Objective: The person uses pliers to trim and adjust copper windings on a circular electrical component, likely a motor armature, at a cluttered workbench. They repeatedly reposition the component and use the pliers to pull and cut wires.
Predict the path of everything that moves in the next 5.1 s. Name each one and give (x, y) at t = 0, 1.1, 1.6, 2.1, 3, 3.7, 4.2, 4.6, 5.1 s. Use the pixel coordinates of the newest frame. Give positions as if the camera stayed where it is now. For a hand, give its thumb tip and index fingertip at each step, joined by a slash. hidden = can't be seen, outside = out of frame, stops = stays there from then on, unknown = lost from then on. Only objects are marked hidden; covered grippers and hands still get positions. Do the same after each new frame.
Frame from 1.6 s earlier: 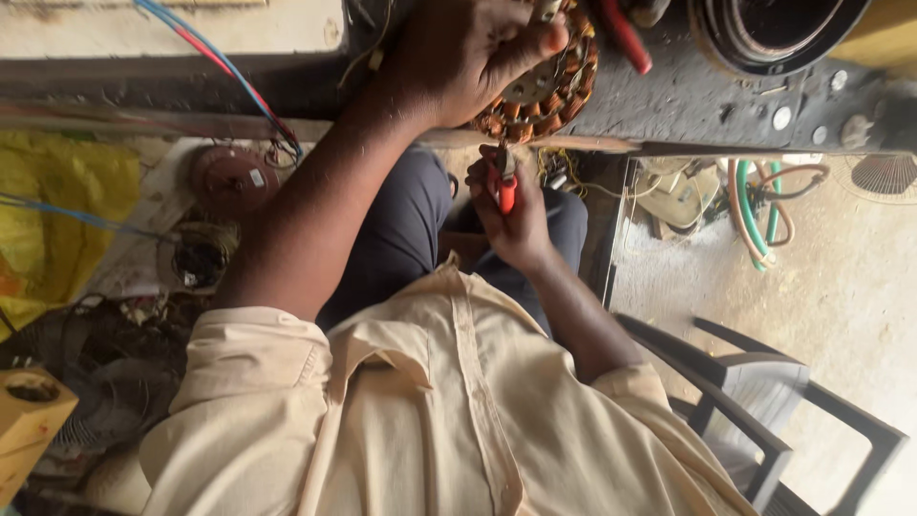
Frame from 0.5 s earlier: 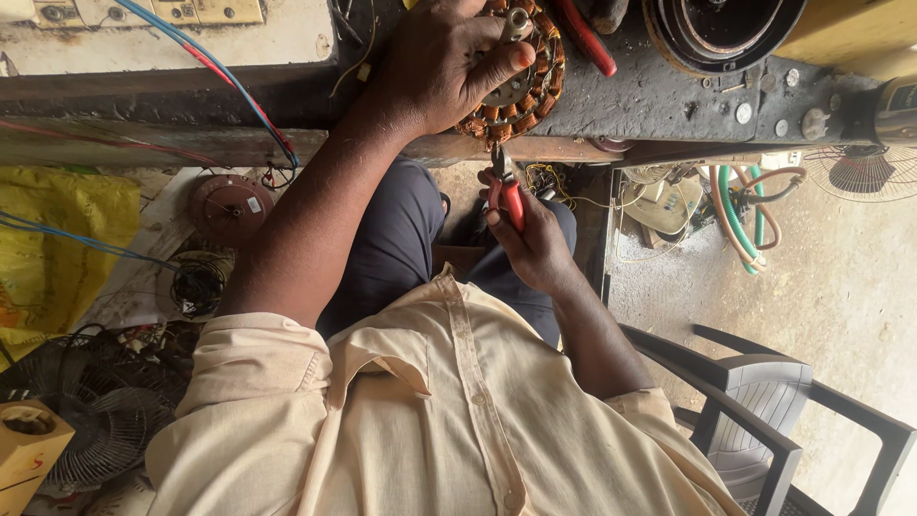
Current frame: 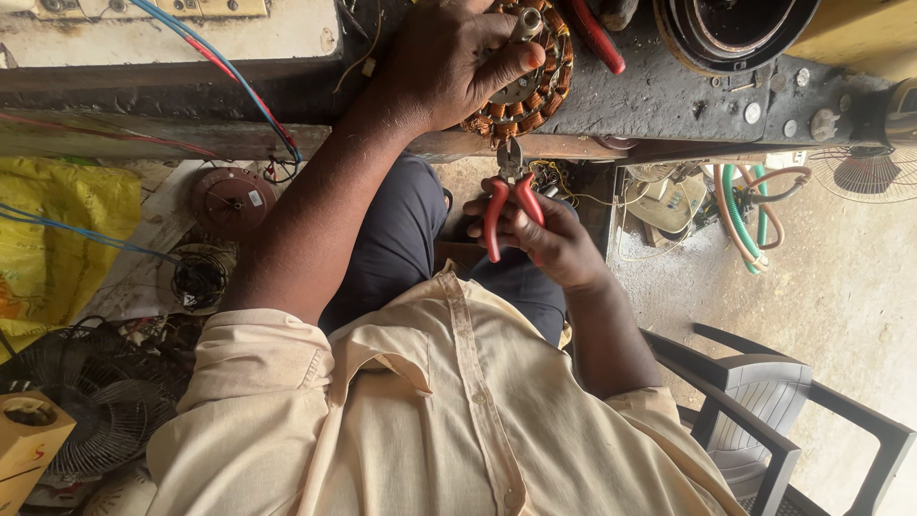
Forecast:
copper-wound motor stator with shaft: (507, 69) (506, 64) (506, 68) (511, 71) (495, 48) (479, 67) (486, 71) (483, 52) (489, 56)
red-handled cutting pliers: (509, 193) (515, 187) (516, 190) (502, 182) (492, 152) (485, 169) (485, 172) (541, 194) (499, 160)
left hand: (527, 64)/(506, 55) (546, 77)/(523, 35) (548, 86)/(527, 29) (548, 85)/(530, 33) (530, 16)/(502, 8) (511, 23)/(486, 25) (504, 31)/(477, 44) (497, 21)/(464, 36) (507, 30)/(480, 35)
right hand: (517, 222)/(490, 185) (508, 206)/(500, 172) (512, 201)/(495, 193) (476, 213)/(468, 202) (466, 156)/(478, 147) (451, 194)/(451, 180) (462, 187)/(465, 163) (522, 191)/(537, 169) (499, 136)/(509, 107)

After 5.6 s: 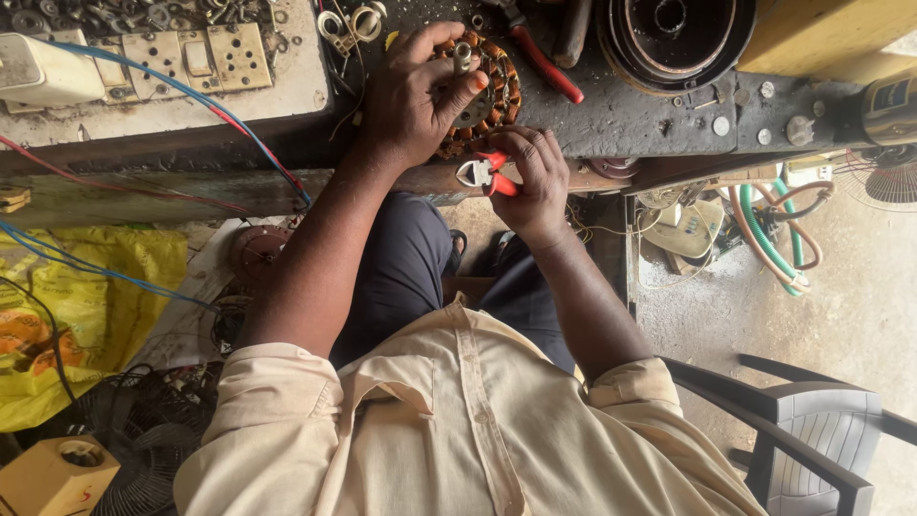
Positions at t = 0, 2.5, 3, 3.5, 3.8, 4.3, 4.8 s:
red-handled cutting pliers: (490, 175) (591, 98) stops
right hand: (484, 168)/(496, 133) (501, 143)/(515, 105) (486, 143)/(494, 138) (525, 92)/(518, 76) (489, 106)/(513, 75) (497, 103)/(517, 78) (506, 89)/(511, 74)

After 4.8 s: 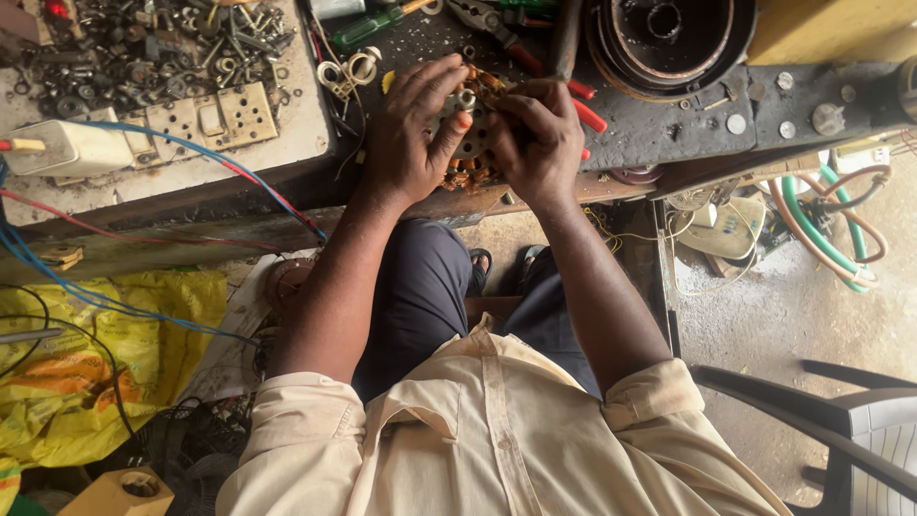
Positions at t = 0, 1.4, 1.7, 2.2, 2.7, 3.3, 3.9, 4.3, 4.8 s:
copper-wound motor stator with shaft: (470, 129) (461, 129) (461, 121) stops
left hand: (467, 116)/(462, 68) (407, 93)/(395, 69) (428, 108)/(402, 92) (427, 99)/(403, 87) (429, 88)/(414, 76) (429, 80)/(416, 77) (420, 67)/(410, 75) (419, 70)/(412, 73) (417, 64)/(416, 67)

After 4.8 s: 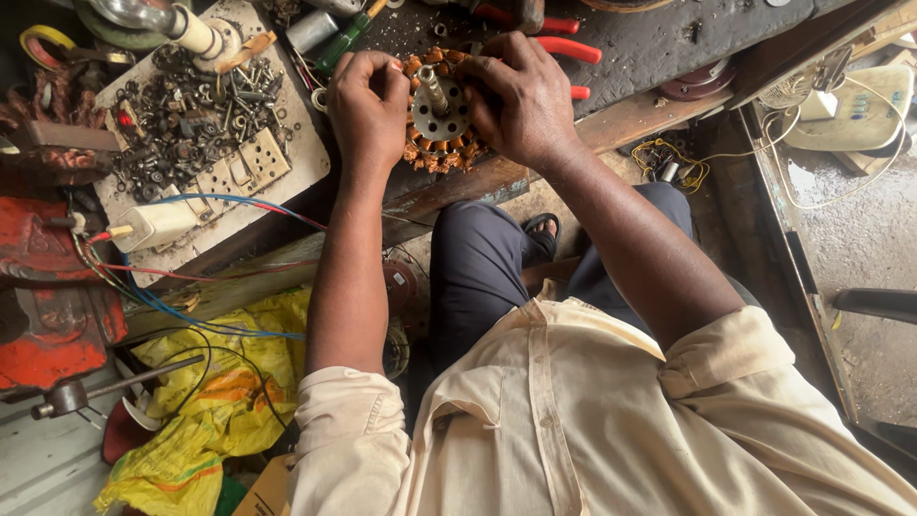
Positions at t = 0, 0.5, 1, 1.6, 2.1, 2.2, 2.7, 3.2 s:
left hand: (393, 66)/(393, 68) (395, 61)/(401, 59) (400, 64)/(395, 57) (420, 151)/(425, 138) (421, 153)/(425, 142) (423, 154)/(425, 141) (432, 150)/(426, 143) (433, 168)/(431, 144)
right hand: (473, 88)/(465, 59) (471, 85)/(462, 62) (475, 87)/(467, 65) (484, 85)/(474, 60) (490, 82)/(476, 57) (490, 81)/(476, 56) (492, 79)/(479, 58) (489, 79)/(486, 70)

